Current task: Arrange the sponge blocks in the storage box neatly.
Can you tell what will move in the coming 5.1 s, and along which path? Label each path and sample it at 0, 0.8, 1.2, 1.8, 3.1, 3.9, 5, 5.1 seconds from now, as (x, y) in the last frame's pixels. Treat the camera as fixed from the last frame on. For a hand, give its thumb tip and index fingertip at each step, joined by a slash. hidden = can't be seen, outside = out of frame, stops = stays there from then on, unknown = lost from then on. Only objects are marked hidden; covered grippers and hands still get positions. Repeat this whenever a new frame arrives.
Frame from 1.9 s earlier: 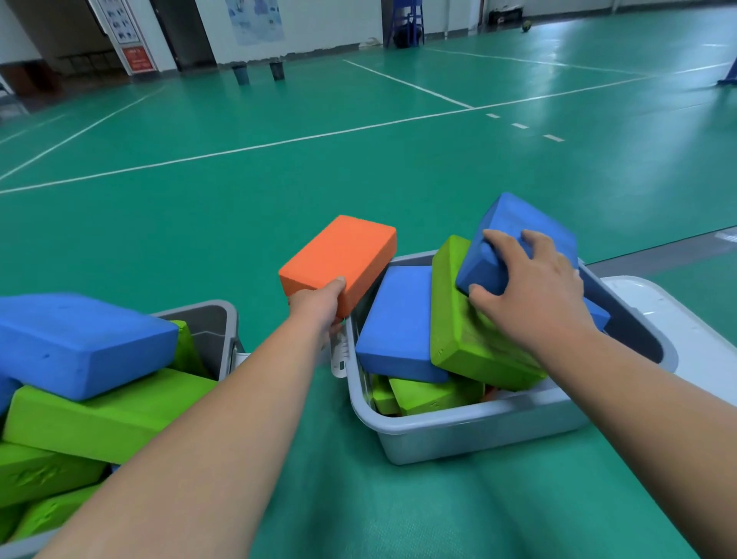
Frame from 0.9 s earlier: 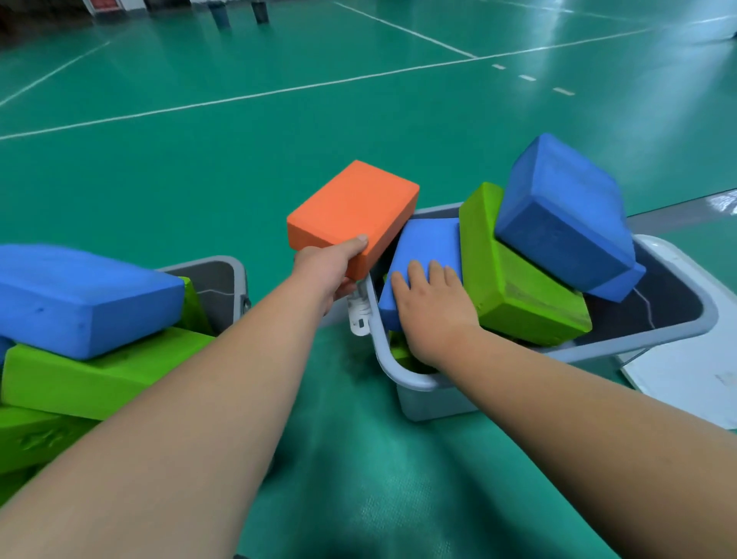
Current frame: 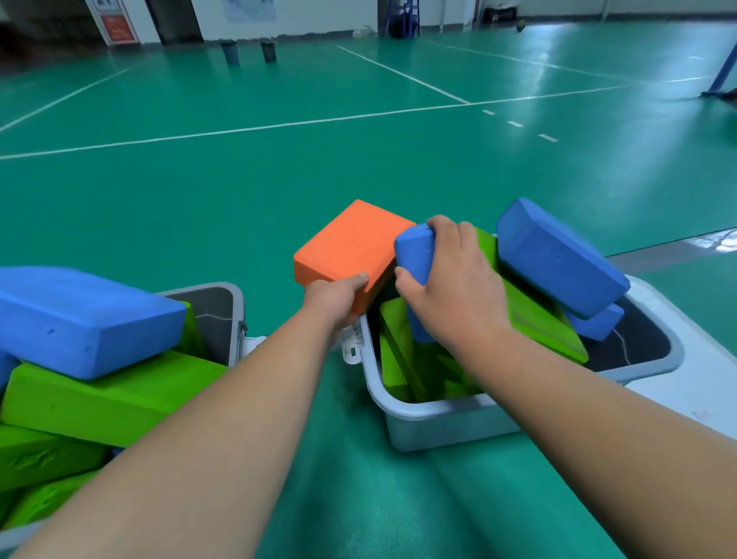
orange sponge block: (351, 247) (340, 267) (345, 288) (354, 295) (355, 278) (366, 282) stops
blue sponge block: (417, 265) (397, 234) (382, 232) (362, 229) (361, 257) stops
blue sponge block: (558, 256) (558, 256) (558, 256) (558, 256) (558, 256) (540, 269) (393, 158) (367, 167)
left hand: (367, 276)/(351, 285) (358, 298)/(349, 275) (354, 280)/(325, 263) (318, 265)/(319, 271) (320, 297)/(318, 297) (487, 268)/(471, 288) (331, 171)/(331, 192) (322, 183)/(319, 199)
right hand: (402, 268)/(433, 225) (390, 279)/(393, 233) (387, 255)/(411, 233) (377, 272)/(385, 234) (381, 292)/(384, 267) (543, 281)/(538, 269) (401, 208)/(408, 178) (382, 229)/(389, 184)

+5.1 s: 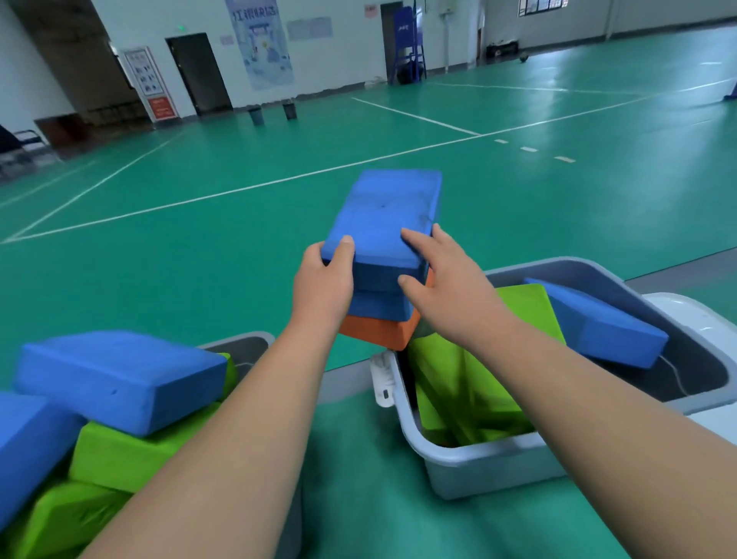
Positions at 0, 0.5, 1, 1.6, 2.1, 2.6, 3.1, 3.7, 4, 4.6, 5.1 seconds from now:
blue sponge block: (385, 225) (368, 242) (372, 245) (371, 258) stops
green sponge block: (512, 357) (512, 357) (512, 357) (522, 357) (542, 309) (536, 176) (405, 144) (371, 199) (366, 203) stops
green sponge block: (447, 386) (447, 386) (447, 386) (447, 386) (447, 386) (447, 386) (447, 386) (447, 386) (447, 386) (470, 382) (464, 375)
left hand: (345, 238)/(343, 251) (345, 253)/(303, 246) (368, 302)/(336, 316) (499, 373)/(473, 395) (537, 310)/(494, 319) (505, 199)/(468, 207) (359, 150)/(343, 191) (339, 267)/(310, 269) (383, 331)/(365, 337) (459, 376)/(445, 391) (467, 392)/(460, 398)
right hand: (403, 276)/(406, 233) (400, 283)/(391, 240) (416, 300)/(418, 241) (526, 346)/(522, 330) (569, 331)/(559, 307) (557, 256)/(563, 202) (448, 225)/(443, 168) (405, 270)/(402, 188) (419, 285)/(415, 212) (492, 368)/(489, 349) (502, 385)/(510, 384)

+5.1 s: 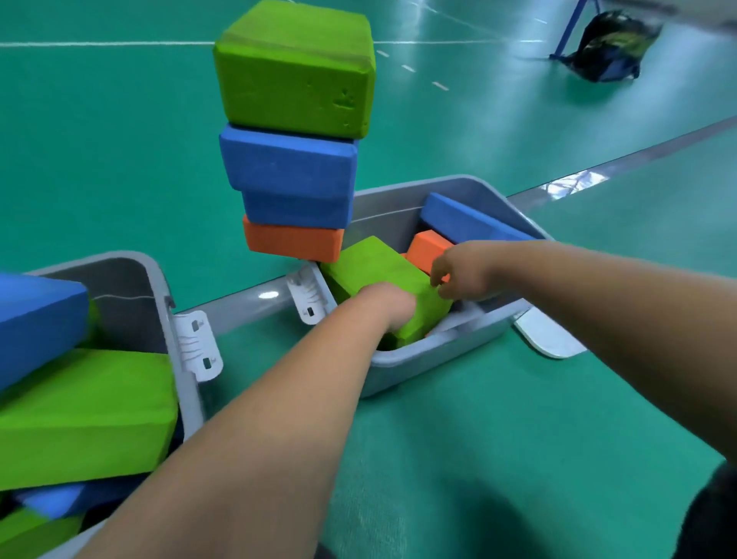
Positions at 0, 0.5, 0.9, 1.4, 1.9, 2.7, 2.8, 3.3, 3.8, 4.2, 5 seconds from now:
green sponge block: (389, 286) (394, 285) (396, 282) (408, 268) (430, 219) (501, 196) (500, 196) (516, 201) stops
green sponge block: (341, 331) (341, 331) (341, 331) (341, 331) (341, 331) (358, 295) (359, 297) (389, 293) (400, 284) (406, 261) (439, 241)
left hand: (404, 298)/(392, 306) (402, 282)/(392, 289) (414, 251)/(407, 279) (415, 249)/(439, 271) (398, 260)/(403, 295) (399, 329)/(379, 302) (392, 337)/(370, 298) (379, 294)/(372, 295) (396, 323)/(373, 284) (377, 284)/(362, 257) (435, 281)/(425, 287)
right hand: (439, 288)/(441, 288) (463, 280)/(448, 259) (481, 297)/(431, 262) (482, 275)/(440, 232) (476, 196)/(464, 187) (538, 179)/(535, 209) (528, 181)/(532, 227) (480, 273)/(480, 286) (461, 285)/(453, 293) (455, 282)/(441, 288) (520, 176)/(502, 183)

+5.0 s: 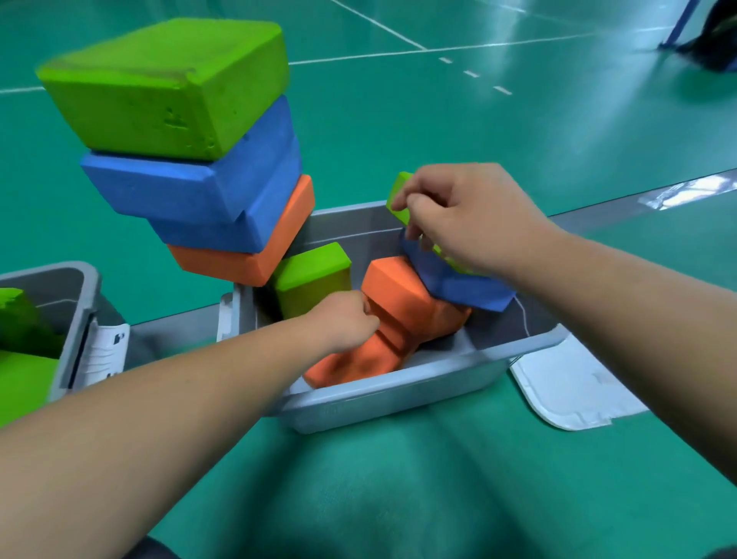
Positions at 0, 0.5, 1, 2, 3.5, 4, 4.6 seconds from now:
green sponge block: (417, 213) (461, 226) (478, 231) (445, 220) (447, 199) (478, 151) (369, 263)
blue sponge block: (461, 280) (461, 280) (472, 288) (422, 266) (423, 245) (475, 201) (425, 274)
orange sponge block: (409, 296) (409, 296) (409, 296) (409, 296) (422, 291) (481, 244) (479, 301)
orange sponge block: (397, 331) (397, 331) (397, 331) (397, 331) (404, 329) (472, 313) (445, 345)
left hand: (372, 316)/(363, 322) (423, 289)/(383, 255) (475, 271)/(421, 230) (411, 260)/(386, 244) (416, 260)/(371, 261) (461, 257)/(425, 276) (384, 308)/(377, 317)
right hand: (418, 201)/(397, 210) (499, 212)/(515, 232) (506, 213)/(511, 250) (485, 215)/(451, 271) (472, 238)/(428, 289) (527, 201)/(499, 247) (450, 260)/(463, 276)

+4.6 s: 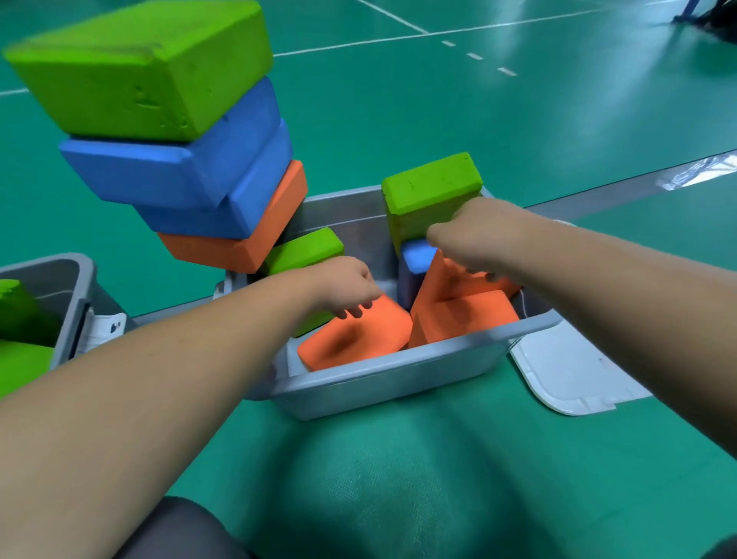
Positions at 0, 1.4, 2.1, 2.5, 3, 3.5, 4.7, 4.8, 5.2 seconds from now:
green sponge block: (304, 256) (304, 256) (304, 256) (304, 256) (304, 256) (304, 256) (298, 261) (300, 263) (305, 282)
orange sponge block: (463, 277) (394, 276) stops
orange sponge block: (357, 334) (360, 332) (356, 327) (339, 329) (296, 338) (367, 325) (373, 322) stops
left hand: (377, 293)/(371, 302) (341, 369)/(322, 362) (334, 338)/(320, 332) (353, 291)/(304, 279) (337, 321)/(276, 279) (361, 294)/(336, 298) (337, 320)/(346, 319) (328, 324)/(335, 327) (302, 322)/(298, 329)
right hand: (440, 239)/(452, 256) (385, 310)/(398, 314) (385, 321)/(399, 321) (380, 305)/(389, 286) (376, 303)/(382, 297) (353, 242)/(383, 267) (332, 269)/(328, 232) (335, 271)/(327, 231) (309, 286)/(339, 249)

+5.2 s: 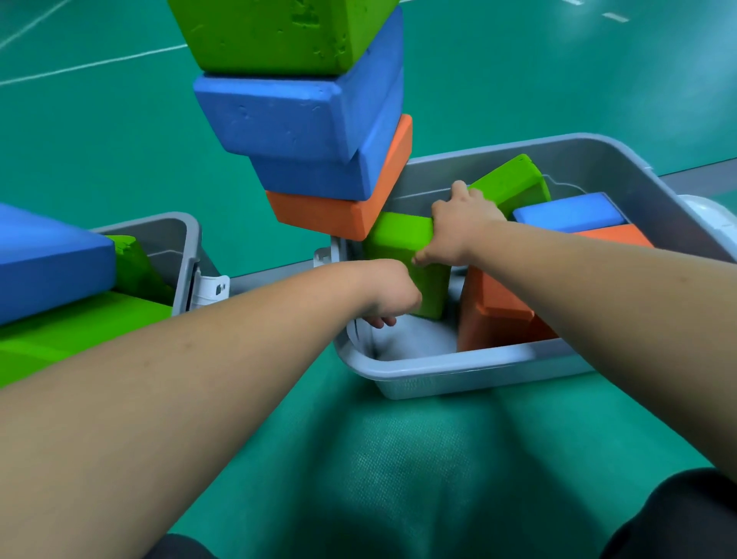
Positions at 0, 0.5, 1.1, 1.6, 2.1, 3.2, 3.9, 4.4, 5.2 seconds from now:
green sponge block: (409, 256) (404, 264) (388, 264) (379, 272) (383, 271) (389, 273) (373, 293) (384, 226) (384, 226)
orange sponge block: (495, 311) (495, 311) (495, 311) (495, 311) (495, 311) (475, 271) (420, 287) (403, 298) (398, 310)
left hand: (411, 300)/(402, 307) (387, 283)/(376, 289) (341, 288)/(331, 317) (339, 293)/(334, 324) (337, 290)/(317, 311) (363, 286)/(371, 281) (366, 258)/(368, 261) (385, 268)/(363, 281) (385, 291)/(383, 254)
right hand: (412, 260)/(444, 220) (387, 242)/(432, 250) (376, 232)/(414, 255) (360, 240)/(402, 245) (408, 236)/(424, 253) (454, 209)/(474, 169) (421, 238)/(423, 219) (409, 270)/(405, 262) (407, 285)/(414, 283)

